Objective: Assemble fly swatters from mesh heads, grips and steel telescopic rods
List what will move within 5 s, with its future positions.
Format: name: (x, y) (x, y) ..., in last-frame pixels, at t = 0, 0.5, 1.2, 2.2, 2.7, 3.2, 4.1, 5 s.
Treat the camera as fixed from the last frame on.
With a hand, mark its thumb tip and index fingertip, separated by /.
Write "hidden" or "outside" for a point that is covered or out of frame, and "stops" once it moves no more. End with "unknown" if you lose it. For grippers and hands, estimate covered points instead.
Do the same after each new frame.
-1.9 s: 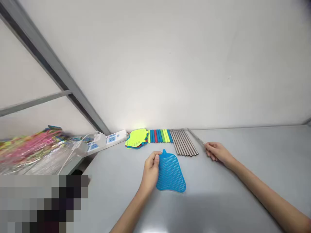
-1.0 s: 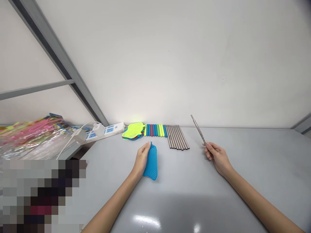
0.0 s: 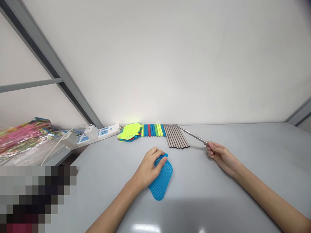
blue mesh swatter head: (161, 179) (160, 179) (160, 180) (157, 180) (155, 181) (154, 183) (151, 179) (159, 164)
steel telescopic rod: (194, 135) (193, 143) (191, 151) (191, 157) (191, 160) (191, 161) (188, 165) (195, 156)
left hand: (166, 158)/(167, 159) (168, 161)/(171, 162) (169, 161)/(174, 163) (170, 165)/(174, 167) (169, 170)/(170, 173) (170, 172)/(171, 174) (169, 168)/(168, 178) (159, 150)/(149, 142)
right hand: (209, 144)/(208, 147) (210, 144)/(207, 146) (208, 146)/(206, 149) (208, 147)/(207, 151) (207, 149)/(210, 158) (206, 149)/(209, 162) (202, 159)/(205, 166) (209, 150)/(212, 160)

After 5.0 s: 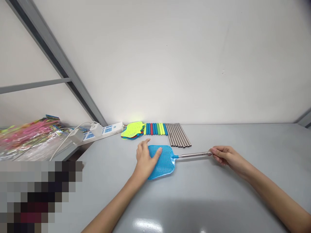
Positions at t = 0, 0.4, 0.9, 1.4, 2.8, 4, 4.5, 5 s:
steel telescopic rod: (196, 155) (196, 159) (198, 165) stops
left hand: (160, 148)/(151, 140) (163, 150)/(166, 153) (165, 152)/(167, 155) (164, 152)/(166, 154) (165, 151)/(166, 154) (166, 152)/(166, 154) (166, 152)/(167, 155) (163, 151)/(165, 153)
right hand: (210, 149)/(214, 159) (210, 157)/(211, 168) (206, 164)/(208, 176) (208, 165)/(210, 175) (209, 163)/(210, 174) (209, 163)/(212, 175) (210, 164)/(212, 175) (208, 162)/(209, 173)

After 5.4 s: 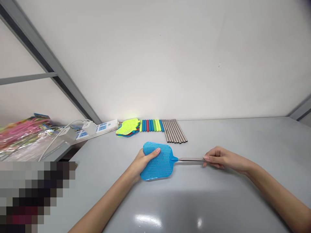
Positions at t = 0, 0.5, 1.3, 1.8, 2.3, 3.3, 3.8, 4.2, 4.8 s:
blue mesh swatter head: (157, 161) (158, 161) (159, 163) (140, 155) (136, 153) (135, 152) (135, 151) (133, 151) (131, 148)
steel telescopic rod: (195, 159) (196, 160) (196, 160) (189, 165) (186, 157) (184, 151) (186, 151) (186, 149) (183, 140)
blue handle grip: (161, 126) (161, 126) (161, 126) (161, 126) (161, 126) (162, 130) (159, 143) (155, 144) (153, 152)
left hand: (160, 149)/(162, 150) (161, 150)/(162, 150) (163, 153)/(162, 155) (143, 146)/(145, 145) (137, 141)/(141, 138) (135, 140)/(138, 139) (135, 140)/(138, 138) (133, 139)/(136, 137) (130, 135)/(135, 132)
right hand: (205, 158)/(206, 169) (206, 159)/(208, 170) (205, 158)/(206, 169) (200, 147)/(191, 158) (165, 126)/(163, 119) (163, 139)/(159, 138) (165, 145)/(160, 144) (158, 157)/(152, 156) (157, 156)/(153, 150)

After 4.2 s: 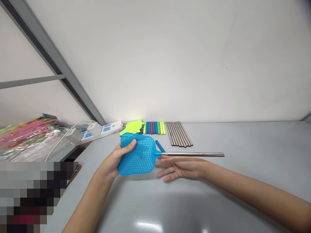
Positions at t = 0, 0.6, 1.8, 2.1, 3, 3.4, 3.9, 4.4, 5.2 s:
blue mesh swatter head: (138, 154) (136, 151) (139, 151) (140, 151) (148, 153) (157, 159) (156, 157) (156, 157) (158, 161)
steel telescopic rod: (192, 154) (190, 144) (189, 143) (189, 143) (192, 144) (197, 154) (195, 146) (195, 146) (201, 157)
blue handle grip: (160, 147) (157, 156) (218, 140) (219, 140) (220, 139) (222, 141) (224, 140) (219, 141) (228, 157)
left hand: (138, 142)/(141, 140) (134, 138)/(140, 135) (140, 138)/(144, 135) (140, 138)/(144, 135) (149, 142)/(152, 140) (158, 147)/(161, 148) (156, 144)/(160, 145) (156, 144)/(160, 145) (158, 148)/(163, 148)
right hand: (163, 161)/(157, 160) (162, 160)/(157, 153) (228, 141)/(221, 135) (229, 141)/(222, 135) (231, 140)/(227, 136) (232, 140)/(226, 137) (233, 142)/(229, 138) (228, 143)/(224, 135) (227, 136)/(217, 142)

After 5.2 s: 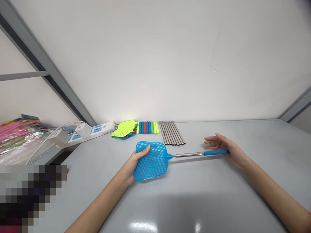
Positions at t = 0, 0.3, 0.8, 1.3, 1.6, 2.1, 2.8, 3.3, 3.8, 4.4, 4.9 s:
blue mesh swatter head: (152, 161) (153, 161) (153, 161) (157, 169) (157, 170) (157, 170) (156, 169) (154, 164) (154, 168) (155, 168) (154, 160)
steel telescopic rod: (193, 154) (194, 155) (194, 157) (197, 163) (196, 164) (195, 166) (194, 166) (192, 164) (193, 170) (194, 171) (192, 166)
blue handle grip: (216, 153) (214, 155) (213, 156) (215, 161) (213, 162) (211, 164) (210, 165) (206, 165) (208, 172) (209, 173) (208, 170)
left hand: (152, 147)/(156, 147) (153, 148)/(157, 148) (154, 148)/(158, 150) (159, 155)/(161, 157) (160, 156)/(160, 158) (161, 157)/(160, 160) (159, 155)/(160, 158) (156, 151)/(159, 154) (158, 154)/(159, 157) (158, 154)/(159, 157) (152, 147)/(155, 150)
right hand: (217, 133)/(207, 140) (216, 134)/(204, 137) (220, 134)/(210, 133) (215, 137)/(203, 140) (213, 139)/(202, 142) (211, 140)/(200, 144) (208, 141)/(197, 146) (203, 165)/(197, 170) (205, 174)/(207, 183) (202, 171)/(201, 181) (201, 162)/(210, 177)

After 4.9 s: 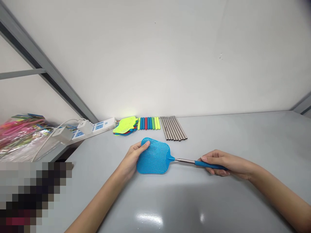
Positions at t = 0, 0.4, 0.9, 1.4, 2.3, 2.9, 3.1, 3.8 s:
blue mesh swatter head: (154, 157) (156, 157) (153, 167) (152, 176) (154, 173) (146, 166) (147, 167) (139, 168)
steel telescopic rod: (193, 162) (193, 161) (192, 166) (185, 182) (184, 179) (184, 175) (185, 175) (187, 172)
left hand: (152, 143)/(155, 147) (152, 144)/(149, 137) (172, 167)/(176, 169) (179, 184)/(183, 188) (180, 181)/(181, 187) (171, 173)/(171, 179) (172, 174)/(171, 178) (177, 173)/(178, 178)
right hand: (203, 158)/(212, 173) (203, 158)/(214, 170) (203, 167)/(206, 178) (186, 183)/(191, 194) (186, 182)/(204, 189) (193, 177)/(211, 180) (194, 176)/(210, 184) (195, 177)/(204, 184)

